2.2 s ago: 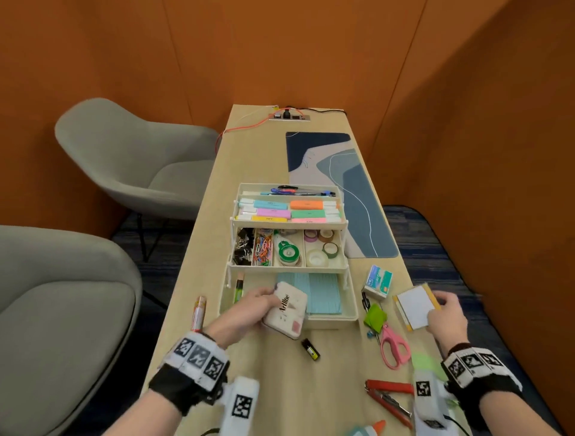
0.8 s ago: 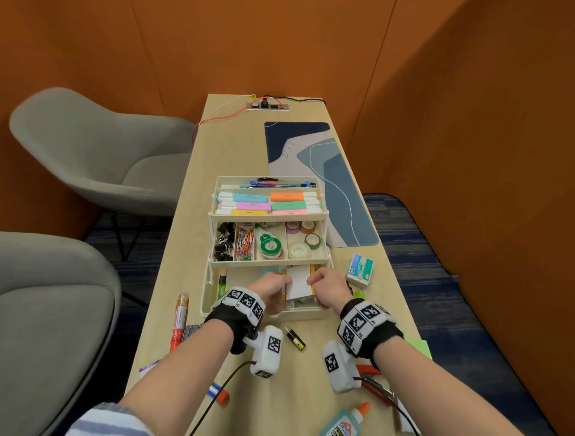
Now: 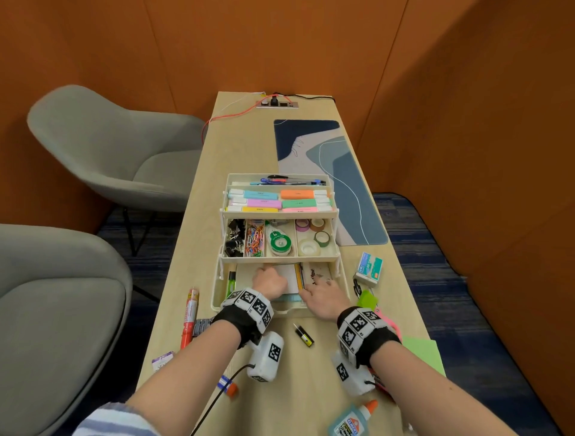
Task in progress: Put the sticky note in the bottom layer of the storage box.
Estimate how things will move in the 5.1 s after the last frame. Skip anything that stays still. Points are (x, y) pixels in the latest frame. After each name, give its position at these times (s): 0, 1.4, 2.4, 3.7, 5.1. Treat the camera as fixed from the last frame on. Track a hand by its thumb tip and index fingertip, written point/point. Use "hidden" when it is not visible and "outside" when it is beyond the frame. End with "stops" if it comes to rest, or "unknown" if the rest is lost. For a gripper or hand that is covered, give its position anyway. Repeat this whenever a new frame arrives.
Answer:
small blue and green box: (368, 268) (373, 261) hidden (261, 275) (260, 274)
green sticky notes: (424, 354) (424, 354) (424, 354) (424, 354) (434, 348)
left hand: (277, 280)/(265, 271) (248, 312)/(256, 293) (230, 316)/(241, 303) (261, 293)/(264, 293) (271, 344)/(279, 343)
right hand: (303, 289)/(306, 300) (361, 274)/(355, 270) (239, 297)/(241, 282) (297, 293)/(297, 299) (447, 358)/(453, 337)

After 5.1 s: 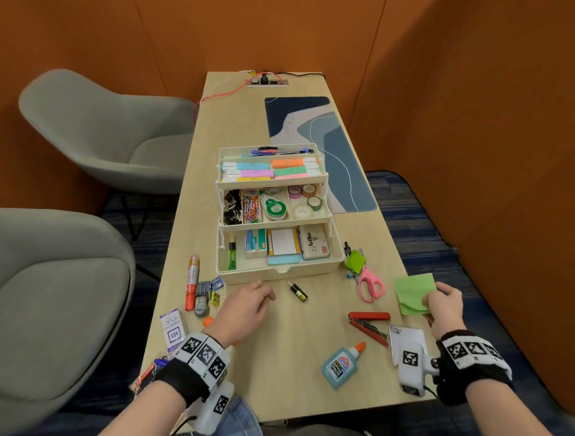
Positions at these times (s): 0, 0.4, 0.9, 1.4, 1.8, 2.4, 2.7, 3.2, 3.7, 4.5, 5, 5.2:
green sticky notes: (415, 293) (411, 343) (404, 343) (405, 337) (329, 258) (285, 237) stops
white paper pad: (407, 342) (407, 342) (390, 346) (361, 311) (333, 277) hidden hidden hidden hidden hidden hidden hidden
left hand: (267, 296)/(275, 296) (303, 297)/(310, 297) (308, 301)/(315, 302) (323, 296)/(329, 295) (323, 255)/(320, 255) (275, 245)/(276, 246) (286, 256)/(288, 259) (265, 242)/(267, 241) (256, 247)/(250, 241) (260, 252)/(265, 239) (259, 286)/(271, 277) (262, 298)/(272, 294)
right hand: (428, 303)/(434, 287) (412, 345)/(430, 344) (396, 345)/(430, 345) (413, 334)/(417, 327) (333, 262)/(330, 252) (299, 244)/(297, 244) (302, 244)/(295, 245) (324, 257)/(311, 253) (311, 259)/(301, 250) (358, 258)/(354, 246) (366, 285)/(373, 269) (369, 287)/(370, 276)

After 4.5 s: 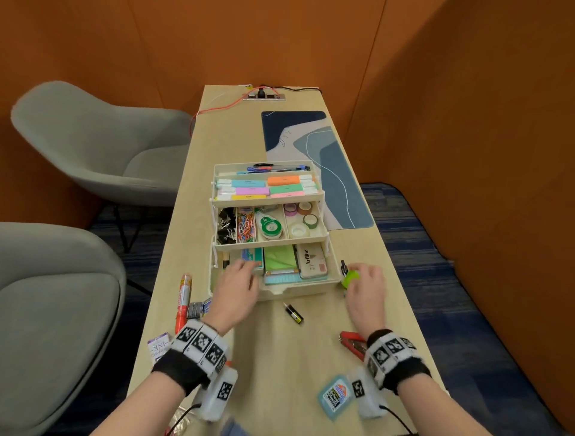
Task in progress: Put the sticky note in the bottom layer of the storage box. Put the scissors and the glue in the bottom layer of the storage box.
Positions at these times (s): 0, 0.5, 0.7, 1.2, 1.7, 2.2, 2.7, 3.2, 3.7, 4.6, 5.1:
pink scissors: (364, 301) (361, 301) (364, 301) (380, 312) (319, 292) (268, 277) (265, 281) hidden hidden (264, 281) (264, 281)
small black and yellow case: (294, 314) (294, 314) (294, 314) (299, 323) (252, 308) (199, 296) (229, 283) (285, 281) hidden hidden hidden
blue glue bottle with orange tip: (335, 396) (335, 396) (335, 396) (335, 396) (335, 396) (335, 396) (335, 396) (335, 396) (335, 396) (313, 286) (304, 251)
left hand: (254, 273)/(259, 259) (253, 310)/(265, 300) (256, 322)/(266, 318) (284, 320)/(293, 311) (252, 311)/(249, 307) (201, 301)/(200, 299) (227, 286)/(229, 278) (282, 283)/(280, 278) (278, 285)/(269, 282) (216, 298)/(222, 294) (211, 307)/(219, 303)
right hand: (355, 279)/(351, 266) (363, 306)/(371, 289) (366, 308)/(367, 296) (387, 314)/(383, 311) (321, 292)/(311, 285) (277, 271)/(267, 267) (279, 275)/(270, 272) (360, 321)/(344, 314) (368, 348)/(354, 344) (306, 283)/(311, 284) (301, 246)/(294, 247)

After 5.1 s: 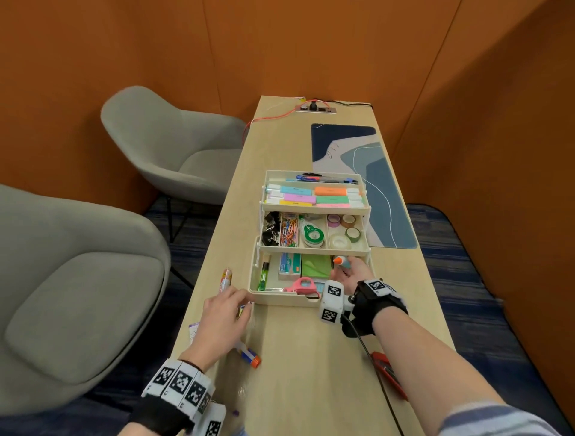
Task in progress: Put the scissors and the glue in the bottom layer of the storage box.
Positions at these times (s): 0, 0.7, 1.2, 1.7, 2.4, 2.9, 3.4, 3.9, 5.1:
glue stick with orange cap: (248, 355) (248, 355) (232, 353) (273, 348) (294, 330) (304, 319) stops
flat cardboard blister pack: (176, 416) (176, 416) (176, 416) (190, 419) (214, 402) (323, 301) (373, 300) (368, 294) hidden
left hand: (250, 304)/(258, 301) (227, 295)/(236, 293) (182, 305)/(195, 302) (196, 400)/(180, 345) (207, 369)/(204, 363) (313, 287)/(317, 289) (333, 289)/(346, 294) (331, 286)/(354, 288) (326, 282)/(356, 275)
right hand: (341, 258)/(334, 258) (347, 268)/(339, 263) (249, 363)/(231, 352) (294, 355)/(278, 350) (307, 342)/(290, 325) (326, 332)/(325, 296) (389, 314)/(376, 303) (384, 305)/(373, 300) (348, 285)/(351, 299)

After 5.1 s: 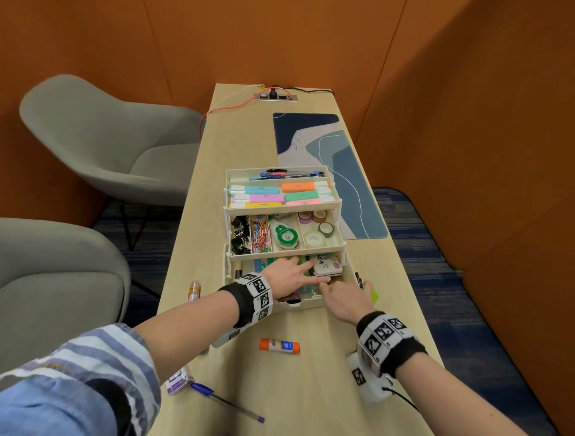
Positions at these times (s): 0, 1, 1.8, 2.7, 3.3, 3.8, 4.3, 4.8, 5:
left hand: (303, 284)/(333, 273) (296, 279)/(331, 265) (314, 288)/(334, 271) (306, 289)/(306, 293) (311, 289)/(322, 292) (308, 291)/(326, 289) (307, 283)/(325, 279) (163, 294)/(182, 282) (157, 314)/(171, 305)
right hand: (326, 285)/(329, 299) (298, 283)/(318, 280) (350, 296)/(347, 280) (317, 282)/(322, 284) (350, 254)/(350, 270) (352, 254)/(344, 276) (350, 262)/(344, 283) (292, 335)/(284, 330) (281, 356)/(271, 330)

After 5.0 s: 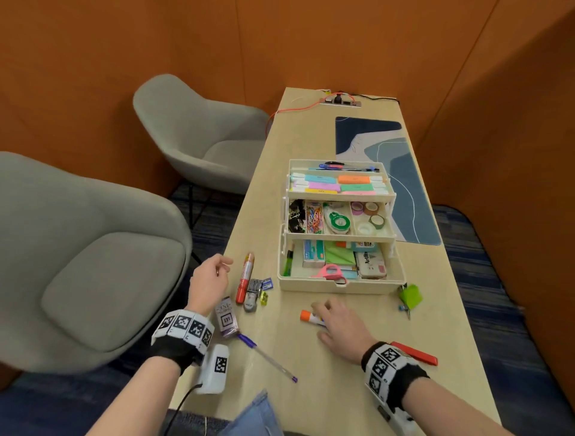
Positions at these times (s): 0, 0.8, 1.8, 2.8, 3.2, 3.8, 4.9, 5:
pink scissors: (329, 272) (329, 272) (326, 273) (345, 338) stops
glue stick with orange cap: (314, 318) (350, 304) (345, 265) (373, 319) (364, 263) (357, 268) (334, 280) (336, 280)
red and gold glue tube: (244, 278) (247, 274) (278, 248) (334, 279) (340, 278) (339, 277) (326, 276) (327, 276)
left hand: (221, 269)/(233, 264) (254, 261)/(241, 263) (280, 247)/(284, 237) (340, 272)/(328, 263) (333, 266)/(334, 263) (335, 273)/(322, 279) (311, 260)/(306, 258) (310, 260)/(307, 256)
right hand: (320, 329)/(313, 305) (351, 314)/(351, 308) (339, 274)/(340, 270) (360, 322)/(369, 323) (362, 262)/(364, 264) (367, 268)/(361, 265) (347, 268)/(345, 270) (355, 265)/(354, 261)

